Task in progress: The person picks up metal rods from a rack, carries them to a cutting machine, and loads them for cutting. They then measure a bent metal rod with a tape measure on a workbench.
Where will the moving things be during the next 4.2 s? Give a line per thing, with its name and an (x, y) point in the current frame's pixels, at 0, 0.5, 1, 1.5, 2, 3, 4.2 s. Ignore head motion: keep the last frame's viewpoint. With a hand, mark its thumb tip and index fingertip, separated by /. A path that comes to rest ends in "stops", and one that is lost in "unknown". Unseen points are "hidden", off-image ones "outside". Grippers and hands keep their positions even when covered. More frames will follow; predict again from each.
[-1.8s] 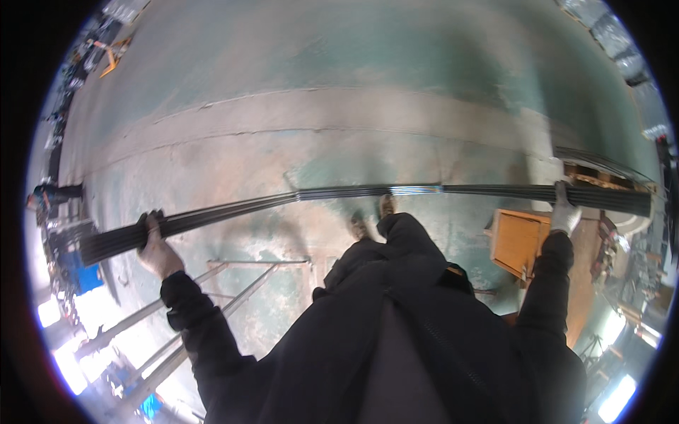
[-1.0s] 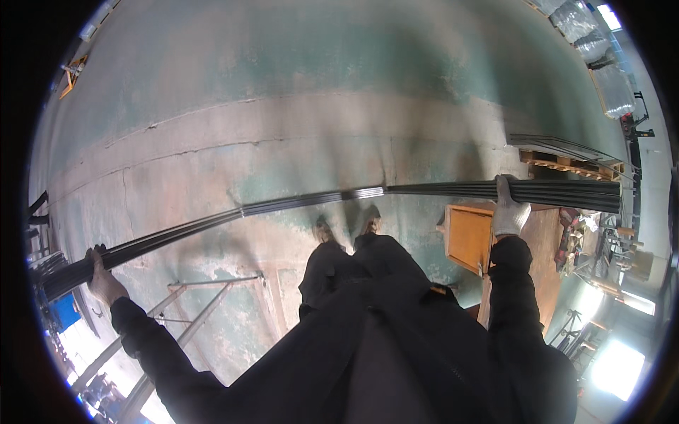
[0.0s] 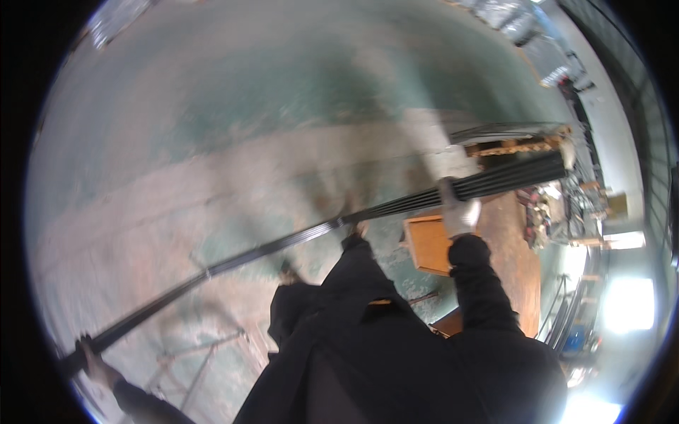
bundle of bent black metal rods: (276, 246) (311, 257) (210, 329) (225, 302) (202, 330) (250, 263) (211, 294)
left hand: (81, 343)/(78, 336) (84, 340)/(82, 338) (94, 341)/(90, 337) (91, 335)/(90, 332) (87, 334)/(88, 332) (92, 358)/(89, 354) (96, 358)/(93, 354)
right hand: (443, 185)/(446, 182) (475, 175)/(474, 173) (526, 165)/(544, 160) unknown

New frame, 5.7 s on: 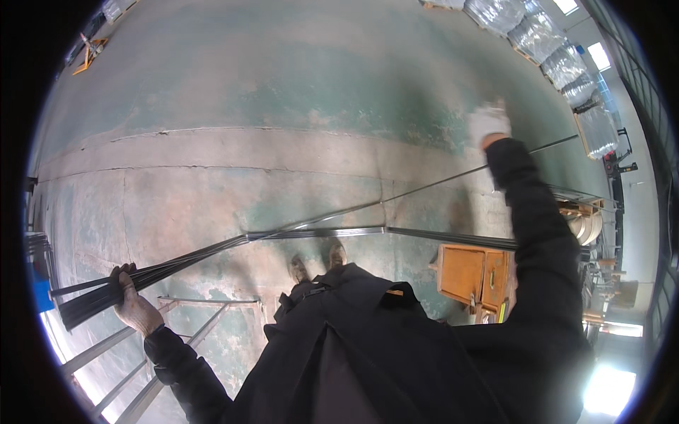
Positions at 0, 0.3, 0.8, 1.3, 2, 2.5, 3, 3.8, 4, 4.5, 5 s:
bundle of bent black metal rods: (316, 233) (322, 231) (314, 237) (319, 236) (373, 231) (370, 231) (372, 234) (374, 239) (372, 236) (356, 232) (347, 229)
U-shaped black metal rod: (334, 214) (340, 213) (313, 230) (322, 235) (374, 228) hidden hidden hidden hidden hidden hidden
left hand: (121, 272)/(119, 264) (122, 274)/(119, 265) (118, 262)/(115, 255) (118, 256)/(116, 252) (112, 253)/(110, 249) (114, 253)/(111, 248) (118, 249)/(114, 244) (111, 250)/(110, 244) (110, 252)/(109, 247) (114, 254)/(112, 249) (114, 256)/(112, 247)
right hand: (470, 128)/(475, 120) (519, 175)/(522, 169) (533, 202)/(535, 202) (517, 223)/(517, 214) (523, 228)/(532, 224) (522, 211)/(524, 207) (518, 208)/(520, 206) (519, 214)/(519, 213) (518, 215)/(518, 214) (519, 215)/(520, 213) (516, 220)/(517, 219)

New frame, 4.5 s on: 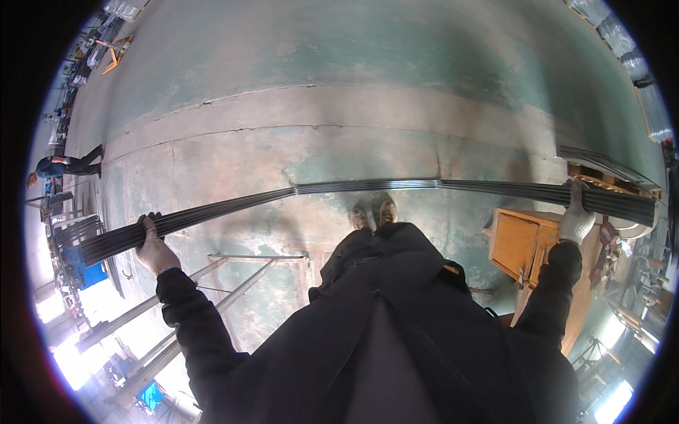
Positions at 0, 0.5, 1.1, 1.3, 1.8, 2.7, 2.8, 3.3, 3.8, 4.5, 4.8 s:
bundle of bent black metal rods: (367, 185) (363, 183) (377, 179) (387, 175) (383, 172) (362, 182) (353, 186) (353, 190) (423, 223) (440, 354) (440, 393)
left hand: (146, 218)/(145, 215) (146, 220)/(145, 213) (141, 216)/(142, 212) (140, 214)/(144, 211) (141, 221)/(141, 213) (154, 214)/(154, 208) (155, 207)/(157, 207) (157, 200)/(156, 200) (159, 150)/(158, 143) (507, 147)/(483, 119) (583, 292)/(582, 278)
right hand: (575, 184)/(576, 182) (572, 190)/(572, 189) (572, 190)/(570, 190) (571, 186)/(568, 186) (569, 180)/(574, 176) (572, 181)/(576, 173) (584, 178)/(579, 171) (565, 173)/(559, 167) (576, 323)/(570, 317) outside outside

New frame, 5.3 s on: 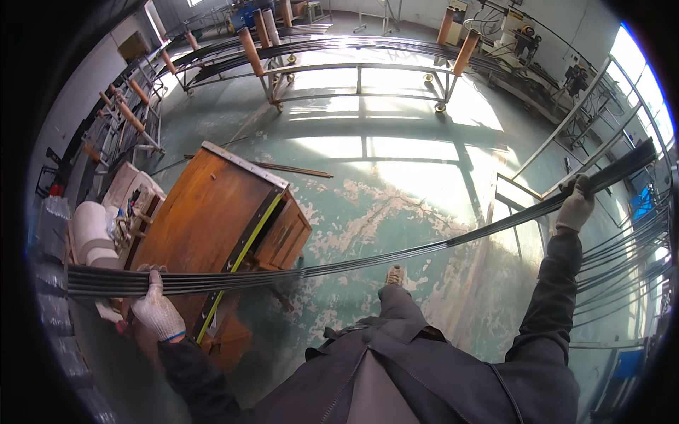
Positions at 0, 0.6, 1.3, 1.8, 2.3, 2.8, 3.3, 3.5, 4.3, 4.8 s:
bundle of bent black metal rods: (373, 261) (433, 95) (394, 31) (396, 22) (389, 30) (377, 126) stops
U-shaped black metal rod: hidden hidden hidden hidden hidden (388, 37) (391, 26) (395, 19) (373, 50) (323, 54)
left hand: (153, 272)/(147, 265) (271, 65)/(268, 61) (297, 12)/(294, 11) (313, 7)/(309, 6) (305, 18)/(302, 20) (302, 29)/(301, 31) (307, 20)/(306, 19) (299, 5)/(298, 9) (263, 48)/(267, 52) (236, 134)/(240, 139)
right hand: (582, 175)/(575, 178) (566, 103)/(561, 109) (498, 39)/(496, 43) (469, 30)/(468, 34) (459, 31)/(460, 36) (459, 34)/(462, 40) (461, 33)/(461, 34) (474, 43)/(475, 45) (434, 37)/(435, 40) (327, 4)/(331, 8)

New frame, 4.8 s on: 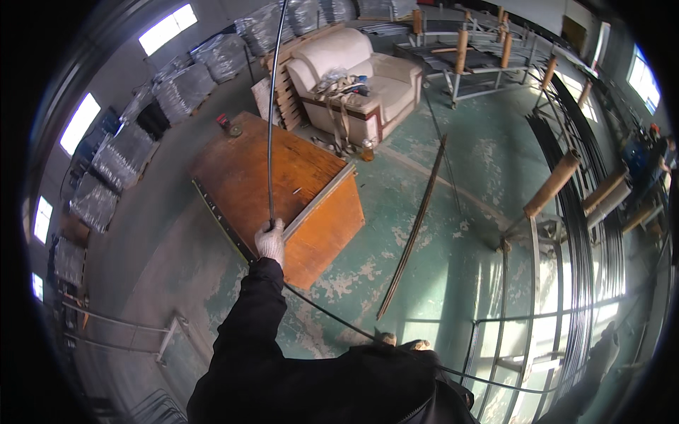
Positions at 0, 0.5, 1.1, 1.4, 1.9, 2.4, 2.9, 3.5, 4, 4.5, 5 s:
U-shaped black metal rod: (401, 351) (399, 278) (342, 214) (336, 191) (349, 181) (354, 192) (352, 194) (350, 192) (350, 193) (349, 193) (343, 179)
left hand: (277, 218)/(277, 223) (224, 243)/(226, 246) (231, 250)/(225, 250) (259, 242)/(254, 242) (284, 237)/(285, 239) (296, 231)/(293, 233) (299, 234)/(290, 234) (296, 236)/(287, 235) (300, 241)/(287, 238) (299, 246)/(287, 240) (299, 230)/(293, 231)
right hand: (615, 323)/(604, 334) (542, 192)/(537, 201) (426, 115)/(432, 126) (399, 103)/(405, 111) (393, 108)/(398, 112) (406, 126)/(407, 129) (402, 123)/(403, 126) (399, 124)/(401, 127) (390, 116)/(399, 124) (391, 117)/(398, 125) (391, 96)/(394, 99)

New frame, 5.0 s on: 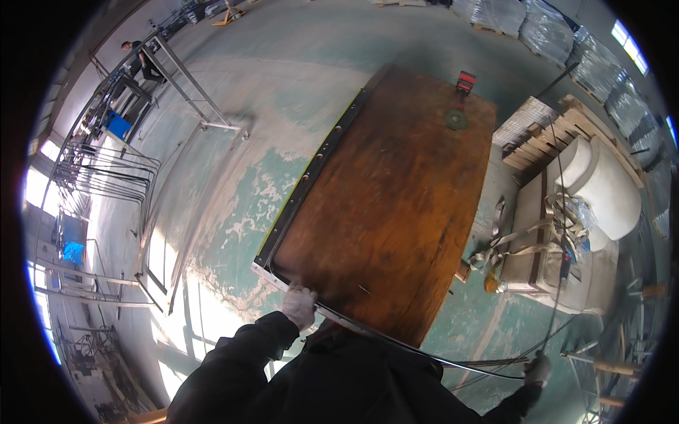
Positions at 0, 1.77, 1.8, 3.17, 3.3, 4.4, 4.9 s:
U-shaped black metal rod: (397, 342) (379, 320) (382, 322) (384, 332) stops
left hand: (314, 308)/(314, 298) (304, 266)/(309, 269) (314, 272)/(318, 275) (309, 303)/(304, 294) stops
right hand: (542, 352)/(537, 357) (534, 347)/(527, 351) (536, 352)/(529, 356) (508, 347)/(510, 350) (506, 347)/(509, 350) (511, 344)/(510, 349) (511, 345)/(509, 349)

